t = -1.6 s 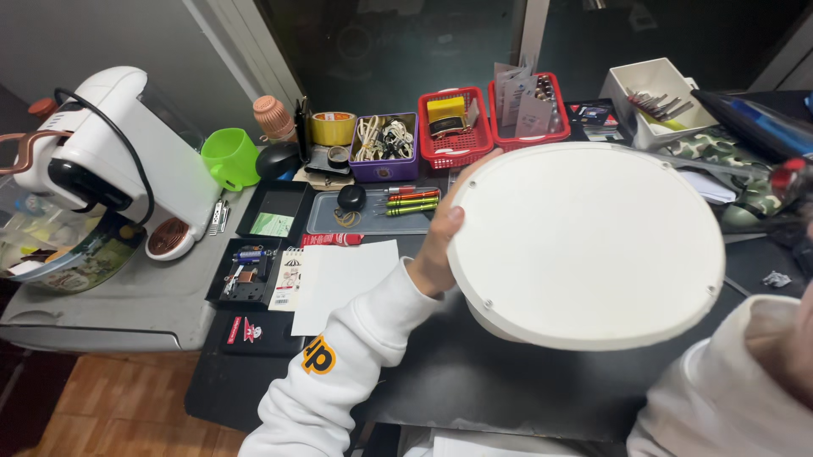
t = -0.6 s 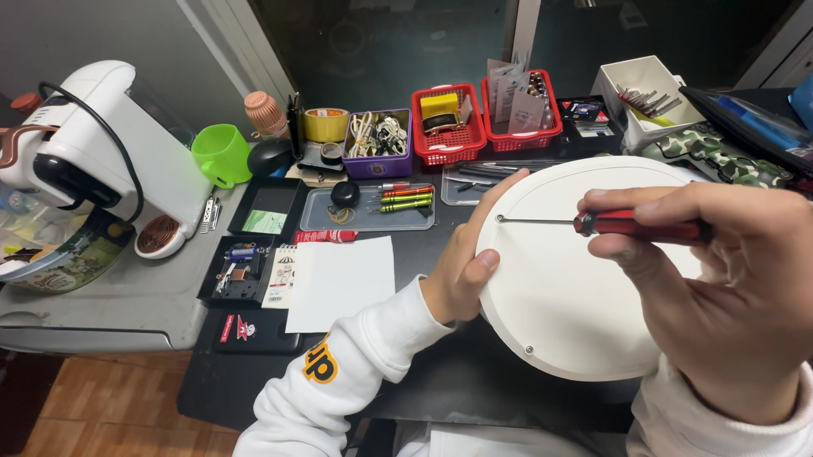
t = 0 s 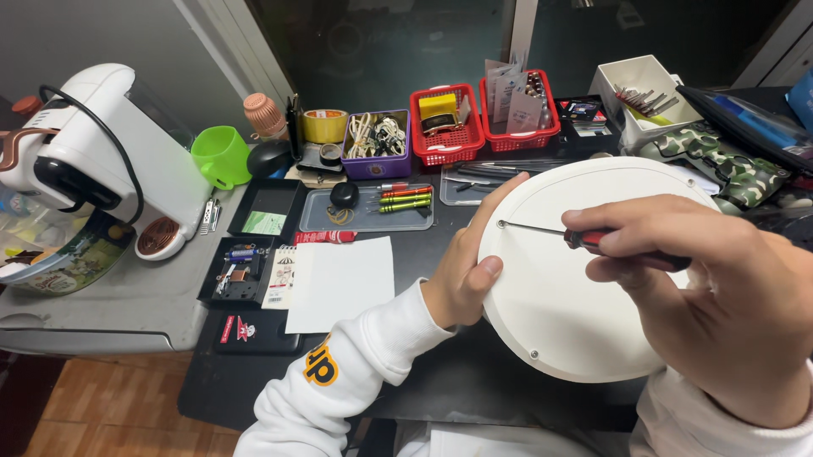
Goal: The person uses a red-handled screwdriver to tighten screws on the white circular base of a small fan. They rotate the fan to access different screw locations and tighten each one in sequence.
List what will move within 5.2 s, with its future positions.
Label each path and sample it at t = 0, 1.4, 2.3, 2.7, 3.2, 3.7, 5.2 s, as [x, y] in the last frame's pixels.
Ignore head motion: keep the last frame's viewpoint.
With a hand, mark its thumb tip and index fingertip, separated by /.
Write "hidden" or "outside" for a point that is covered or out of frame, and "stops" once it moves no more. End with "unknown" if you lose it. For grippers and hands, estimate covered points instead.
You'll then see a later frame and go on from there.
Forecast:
red-handled screwdriver: [597, 240] [617, 255] [604, 262] [595, 258] [598, 270] [594, 254] [599, 247]
right hand: [608, 247]/[623, 230] [611, 279]/[633, 251] [609, 274]/[607, 233] [612, 283]/[605, 285] [598, 280]/[617, 247] [624, 276]/[608, 258] [615, 253]/[630, 230]

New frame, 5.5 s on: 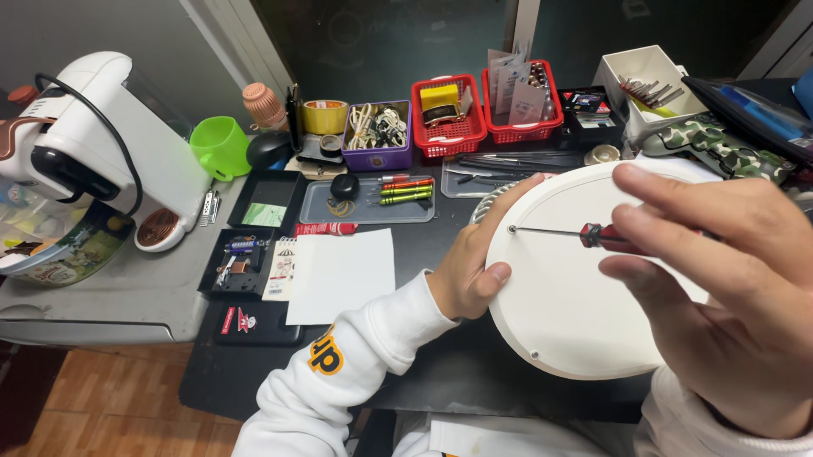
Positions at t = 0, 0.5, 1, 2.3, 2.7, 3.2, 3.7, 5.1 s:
small white fan with round base: [607, 270] [608, 271] [608, 271] [608, 270] [608, 270] [609, 270] [620, 270] [625, 270]
red-handled screwdriver: [607, 237] [608, 239] [603, 246] [600, 239] [600, 233] [602, 244] [615, 244] [624, 245]
small silver screw: [512, 228] [512, 229] [513, 229] [513, 229] [513, 230] [514, 229] [526, 241] [531, 242]
left hand: [508, 262]/[538, 180] [508, 263]/[538, 179] [508, 264]/[539, 180] [509, 264]/[539, 179] [509, 264]/[539, 182] [511, 263]/[538, 181] [527, 273]/[539, 191] [528, 263]/[528, 230]
right hand: [609, 253]/[628, 220] [633, 250]/[659, 201] [601, 264]/[650, 233] [587, 273]/[623, 232] [602, 237]/[657, 220] [603, 258]/[645, 251] [618, 255]/[645, 239] [609, 262]/[662, 246]

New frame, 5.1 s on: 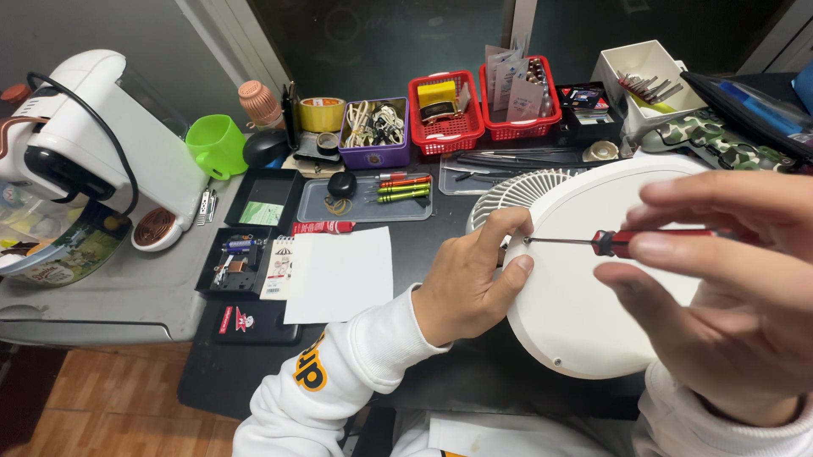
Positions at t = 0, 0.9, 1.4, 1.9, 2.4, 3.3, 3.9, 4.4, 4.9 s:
red-handled screwdriver: [620, 244] [614, 236] [659, 235] [738, 254] [721, 250] [712, 243] [717, 246] [721, 243] [710, 242]
right hand: [605, 260]/[658, 245] [621, 245]/[686, 210] [702, 244]/[744, 246] [538, 246]/[562, 239] [547, 245]/[546, 241] [551, 249]/[570, 266] [551, 254]/[560, 259] [544, 249]/[546, 242] [552, 256]/[552, 253]

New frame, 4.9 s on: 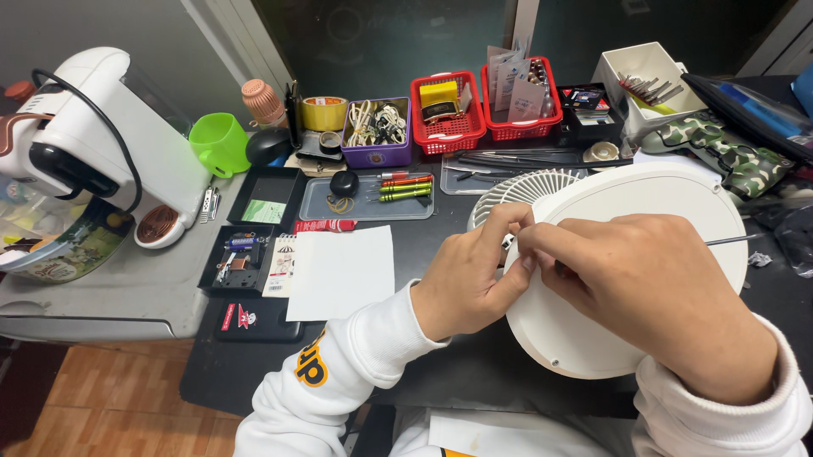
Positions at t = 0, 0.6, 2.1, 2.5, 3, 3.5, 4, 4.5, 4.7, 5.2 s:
small white fan with round base: [625, 268] [626, 269] [625, 269] [627, 271] [626, 271] [626, 270] [607, 263] [539, 239] [528, 245] [527, 254]
red-handled screwdriver: [709, 242] [712, 241] [717, 243] [708, 244] [707, 244] [708, 244] [701, 235] [693, 227] [679, 225] [649, 232]
small silver screw: hidden hidden hidden hidden hidden hidden [547, 231] [625, 210] [611, 209] [584, 212]
small silver screw: [716, 188] [716, 188] [716, 188] [716, 188] [716, 188] [716, 188] [708, 184] [621, 160] [618, 175] [615, 172]
left hand: [530, 257]/[527, 230] [528, 259]/[529, 227] [527, 256]/[527, 223] [526, 255]/[527, 220] [524, 255]/[525, 220] [525, 258]/[526, 220] [504, 233]/[508, 199] [432, 175]/[446, 159] [430, 173]/[446, 163] [429, 186]/[445, 170]
right hand: [553, 256]/[553, 253] [550, 252]/[558, 252] [548, 245]/[562, 246] [552, 253]/[553, 235] [548, 251]/[555, 239] [558, 248]/[556, 235] [570, 239]/[568, 226] [644, 203]/[643, 198] [632, 206]/[633, 202] [620, 216]/[601, 208]

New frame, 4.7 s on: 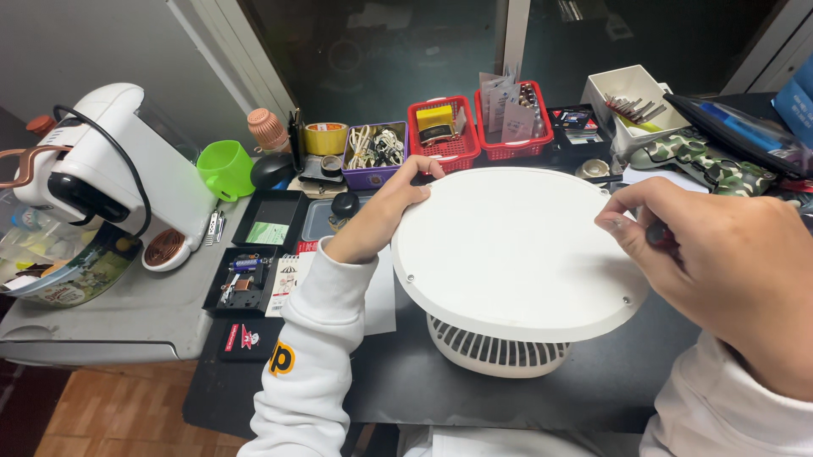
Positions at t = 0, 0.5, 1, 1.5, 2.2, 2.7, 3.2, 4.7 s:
red-handled screwdriver: [661, 236] [632, 243] [707, 211] [633, 239] [562, 317] [610, 287] [649, 274] [740, 199]
small silver screw: [596, 222] [571, 225] [631, 199] [569, 222] [497, 309] hidden hidden hidden
small silver screw: [602, 190] [598, 188] [594, 184] [590, 181] [582, 181] stops
left hand: [425, 192]/[440, 182] [423, 204]/[438, 189] [446, 230]/[453, 173] [440, 203]/[448, 162] [478, 306]/[489, 298] [354, 176]/[351, 179] [374, 227]/[377, 222] [425, 180]/[467, 174]
right hand: [616, 219]/[616, 215] [605, 228]/[586, 221] [644, 189]/[647, 194] [588, 230]/[582, 223] [497, 316]/[512, 316] [540, 284]/[560, 272] [561, 262]/[582, 263] [713, 259]/[680, 192]

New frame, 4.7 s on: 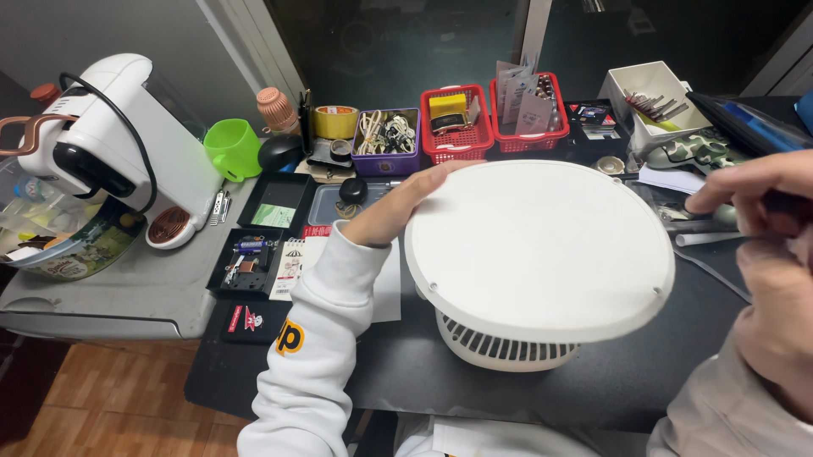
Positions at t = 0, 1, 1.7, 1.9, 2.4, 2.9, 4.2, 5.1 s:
small white fan with round base: [539, 256] [533, 288] [535, 328] [537, 331] [542, 320] [542, 319] [534, 302] [540, 308]
red-handled screwdriver: [781, 203] [707, 191] [719, 175] [741, 176] [723, 175] [712, 172] [691, 153] [703, 159]
small silver screw: [616, 182] [579, 183] [595, 220] [602, 225] [598, 211] [599, 211] [590, 195] [597, 202]
left hand: [447, 169]/[488, 166] [465, 219]/[495, 182] [474, 271]/[536, 201] [477, 268]/[541, 198] [480, 258]/[549, 198] [481, 255]/[549, 197] [471, 235]/[536, 183] [477, 240]/[547, 188]
right hand: [745, 264]/[716, 193] [681, 194]/[731, 136] [720, 170]/[711, 163] [746, 183]/[743, 158] [699, 181]/[737, 163] [679, 178]/[783, 114] [693, 167]/[735, 112] [716, 169]/[749, 105]

